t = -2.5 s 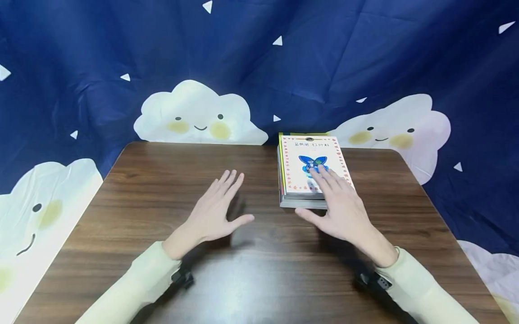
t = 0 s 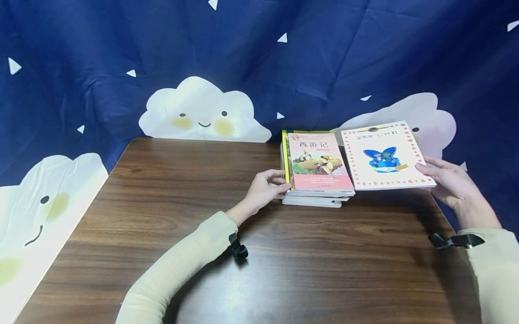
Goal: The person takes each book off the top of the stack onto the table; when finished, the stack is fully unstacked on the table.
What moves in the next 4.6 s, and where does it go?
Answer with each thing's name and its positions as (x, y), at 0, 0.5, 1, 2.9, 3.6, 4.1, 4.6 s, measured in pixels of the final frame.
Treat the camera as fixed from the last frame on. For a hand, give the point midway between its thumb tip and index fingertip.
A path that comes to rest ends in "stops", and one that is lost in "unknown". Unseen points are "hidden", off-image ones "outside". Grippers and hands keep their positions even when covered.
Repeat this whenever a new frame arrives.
pink Journey to the West book: (319, 162) (319, 162) (319, 162) (387, 190) (393, 226) (396, 245) (396, 245)

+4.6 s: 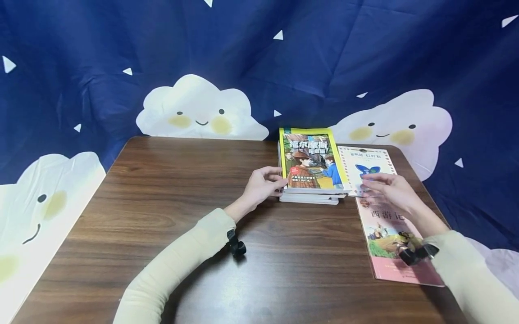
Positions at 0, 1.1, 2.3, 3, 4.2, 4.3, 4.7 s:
green and blue Sherlock Holmes book: (312, 162) (304, 168) (318, 246) (321, 250) stops
yellow book with horse cartoon: (308, 131) (308, 131) (308, 131) (308, 131) (306, 161) (303, 160) (276, 160)
left hand: (292, 175) (288, 172) (299, 251) (287, 198) (284, 171) (280, 170) (254, 172)
right hand: (369, 180) (343, 163) (344, 163) (344, 163) (342, 165) stops

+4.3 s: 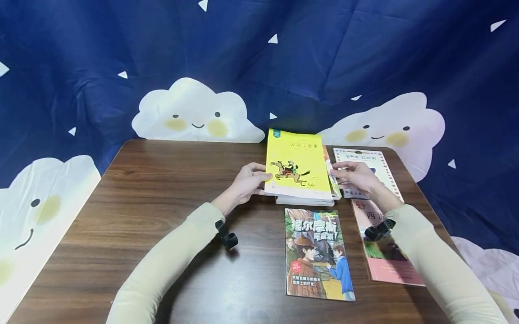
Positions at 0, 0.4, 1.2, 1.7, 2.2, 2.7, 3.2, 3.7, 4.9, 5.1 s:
yellow book with horse cartoon: (297, 162) (270, 163) (239, 171) (245, 166) (239, 169) stops
dark red Sherlock Holmes book: hidden (305, 167) (305, 167) (305, 167) (305, 167) (305, 167) (302, 168) (291, 171) (247, 237) (248, 243)
left hand: (276, 172) (250, 174) (223, 181) (228, 177) (237, 169) (283, 166) (286, 167) (275, 169) (229, 235) (231, 240)

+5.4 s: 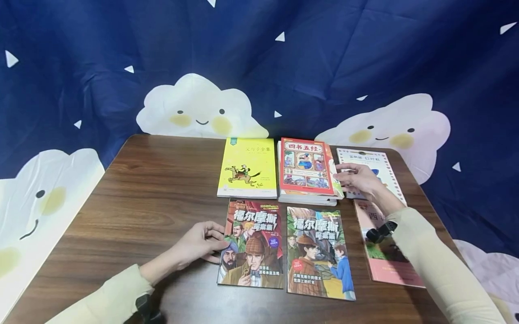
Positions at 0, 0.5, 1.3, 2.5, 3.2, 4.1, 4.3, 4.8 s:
red book with cartoon panels: (306, 166) (306, 166) (305, 166) (238, 153) (195, 157) stops
left hand: (234, 238) (255, 198) (289, 170) (222, 159) (181, 161) (189, 161) (211, 160) (269, 171)

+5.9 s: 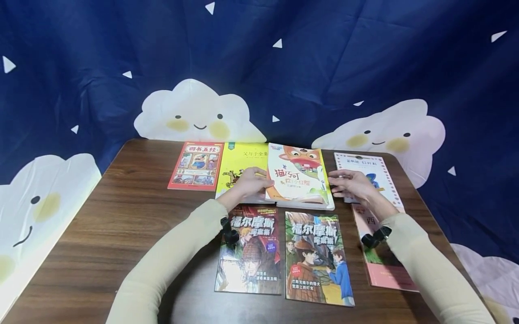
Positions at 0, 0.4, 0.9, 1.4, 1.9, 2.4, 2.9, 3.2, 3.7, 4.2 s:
white book with orange cat: (296, 173) (281, 171) (251, 167) (198, 198) (166, 228) (171, 229) stops
left hand: (278, 179) (263, 173) (229, 170) (173, 205) (140, 236) (148, 234) (173, 207) (220, 193) (271, 181) (285, 178)

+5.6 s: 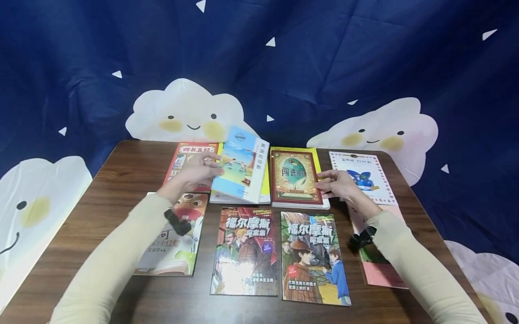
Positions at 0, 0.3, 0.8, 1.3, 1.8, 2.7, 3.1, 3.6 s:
light blue landscape book: (241, 165) (203, 154) (146, 155) (142, 159) (144, 164) stops
left hand: (229, 165) (190, 157) (132, 158) (131, 158) (128, 165) (241, 174) (269, 179) (280, 180)

